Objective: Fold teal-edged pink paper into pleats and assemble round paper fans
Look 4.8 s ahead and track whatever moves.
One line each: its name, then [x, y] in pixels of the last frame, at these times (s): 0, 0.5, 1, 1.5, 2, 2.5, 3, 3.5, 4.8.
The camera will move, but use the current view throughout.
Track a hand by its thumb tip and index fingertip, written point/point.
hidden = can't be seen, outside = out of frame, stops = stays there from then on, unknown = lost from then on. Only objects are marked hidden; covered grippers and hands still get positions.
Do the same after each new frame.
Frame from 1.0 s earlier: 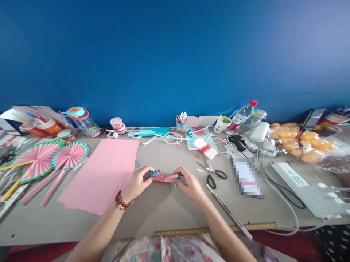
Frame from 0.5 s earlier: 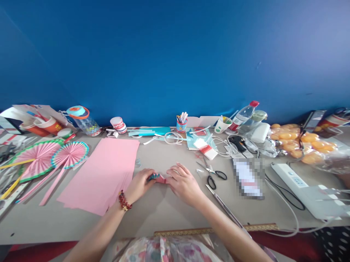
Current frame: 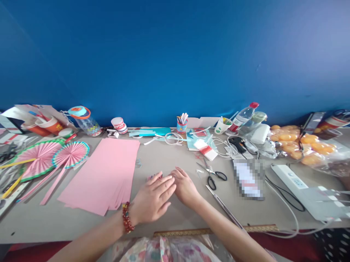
roll of white double-sided tape: [172, 138] [172, 138] [172, 138] [172, 138] [171, 138] [170, 144] [162, 148] stops
left hand: [166, 198]/[175, 183] [161, 204]/[163, 182] [158, 211]/[158, 184] [157, 208]/[159, 184] [160, 205]/[162, 189] [147, 169]/[152, 168] [160, 155]/[161, 157] [165, 157]/[166, 158] [162, 155]/[164, 156]
right hand: [168, 185]/[167, 184] [172, 191]/[166, 182] [174, 202]/[172, 181] [175, 195]/[172, 177] [171, 145]/[170, 143] [172, 145]/[172, 147] [172, 151]/[170, 143] [173, 153]/[173, 152] [173, 156]/[174, 154]

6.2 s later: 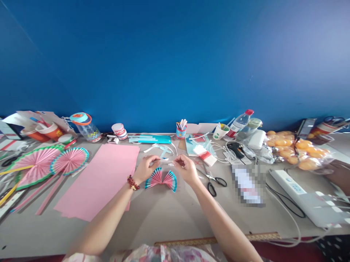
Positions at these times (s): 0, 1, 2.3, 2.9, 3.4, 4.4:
pleated pink paper with teal edge: [162, 180] [162, 180] [163, 180] [161, 193] [161, 199] [162, 196]
roll of white double-sided tape: [156, 156] [141, 157] [149, 158] stops
short strip of white tape: [168, 161] [181, 154] [173, 166] [162, 180] [163, 192] [164, 192]
left hand: [160, 161]/[162, 162] [149, 154]/[150, 157] [161, 176]/[165, 178] [165, 186]/[171, 188] [168, 196]/[170, 200] [155, 207]/[161, 204]
right hand: [174, 162]/[175, 164] [185, 158]/[185, 159] [173, 194]/[168, 181] [172, 179]/[175, 179] [172, 190]/[175, 192] [170, 188]/[175, 191]

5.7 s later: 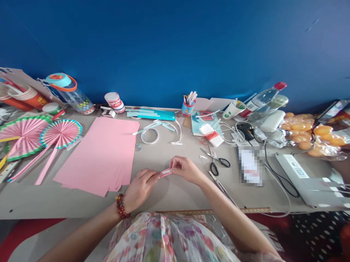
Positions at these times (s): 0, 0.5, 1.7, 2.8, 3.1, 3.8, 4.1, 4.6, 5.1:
pleated pink paper with teal edge: [163, 175] [163, 174] [164, 173] [164, 173] [164, 172] [165, 172] [166, 172] [165, 175] [164, 187]
roll of white double-sided tape: [150, 135] [150, 135] [150, 135] [150, 135] [150, 135] [150, 135] [150, 135] [149, 137] [151, 149]
left hand: [155, 180]/[163, 175] [153, 180]/[164, 173] [157, 181]/[164, 174] [158, 180]/[164, 174] [158, 179]/[165, 174] [157, 180]/[165, 174] [156, 181]/[165, 175] [157, 183]/[162, 180] [150, 163]/[154, 161]
right hand: [172, 170]/[175, 171] [173, 170]/[176, 170] [176, 168]/[177, 170] [176, 167]/[176, 169] [176, 168]/[177, 169] [178, 166]/[178, 165] [181, 166]/[177, 163] [153, 144]/[151, 141] [160, 159]/[156, 159]

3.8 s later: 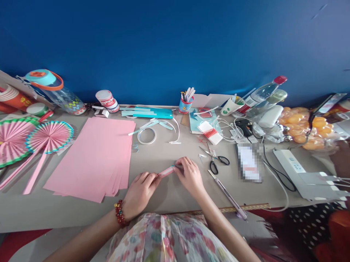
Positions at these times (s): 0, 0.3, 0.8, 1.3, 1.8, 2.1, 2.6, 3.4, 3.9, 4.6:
pleated pink paper with teal edge: [164, 173] [165, 173] [163, 177] [164, 190] [164, 190] [164, 190] [164, 190] [164, 190] [164, 190] [168, 189]
roll of white double-sided tape: [146, 135] [146, 135] [145, 137] [148, 153] [153, 156] [154, 155] [159, 162] [153, 157] [149, 155] [143, 156]
short strip of white tape: hidden hidden hidden hidden hidden hidden hidden [164, 166] [161, 166] [171, 172]
left hand: [156, 182]/[164, 175] [154, 183]/[163, 176] [155, 186]/[161, 182] [148, 167]/[151, 164] [156, 169]/[159, 168] [157, 169]/[159, 168] [155, 169]/[158, 169] [150, 167]/[155, 166] [148, 165]/[153, 164] [164, 187]/[163, 182]
right hand: [177, 166]/[177, 165] [180, 166]/[176, 163] [150, 144]/[148, 142] [158, 162]/[153, 162] [166, 165]/[166, 159] [171, 163]/[173, 161] [176, 162]/[176, 163] [178, 167]/[179, 169] [174, 171]/[174, 173] [190, 177]/[189, 175]

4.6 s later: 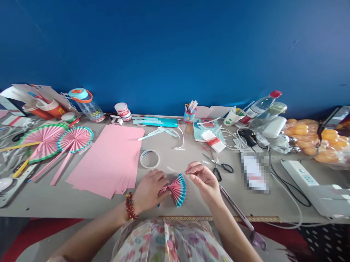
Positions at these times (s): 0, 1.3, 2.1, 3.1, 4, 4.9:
pleated pink paper with teal edge: [172, 189] [160, 173] [173, 177] [179, 175] [175, 170] [176, 170]
short strip of white tape: [174, 171] [184, 145] [184, 149] [188, 154] [177, 169] [178, 168]
left hand: [167, 187]/[167, 184] [162, 171]/[162, 168] [167, 185]/[171, 189] [173, 187]/[179, 177] [167, 177]/[173, 172] [167, 178]/[175, 173]
right hand: [190, 175]/[190, 174] [169, 176]/[184, 151] [179, 176]/[184, 155] [190, 173]/[188, 161] [183, 166]/[186, 170] [185, 166]/[188, 170]

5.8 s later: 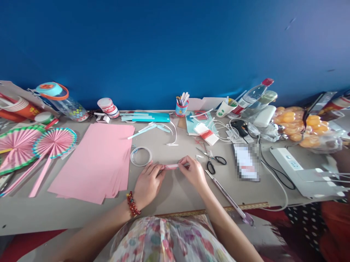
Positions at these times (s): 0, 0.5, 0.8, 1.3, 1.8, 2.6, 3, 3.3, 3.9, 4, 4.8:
pleated pink paper with teal edge: [170, 167] [169, 168] [169, 167] [170, 168] [172, 168] [173, 175] [168, 175] [167, 176] [169, 182] [169, 182] [169, 186]
black-handled scissors: [211, 159] [211, 159] [211, 159] [211, 159] [211, 159] [212, 159] [216, 158] [210, 160] [190, 182] stops
left hand: [163, 176]/[169, 170] [163, 175]/[168, 170] [162, 176]/[168, 170] [162, 176]/[169, 169] [168, 175]/[170, 168] [170, 166]/[173, 168] [165, 162]/[168, 166] [166, 162]/[167, 167] [170, 166]/[171, 172] [170, 167]/[171, 173] [171, 169]/[172, 177]
right hand: [181, 165]/[182, 167] [181, 165]/[182, 167] [182, 165]/[183, 167] [189, 166]/[186, 163] [179, 169]/[178, 167] [215, 163]/[220, 161] [220, 162]/[222, 162] [210, 162]/[210, 166] [193, 190]/[189, 186] [193, 191]/[189, 187] [193, 194]/[192, 191]

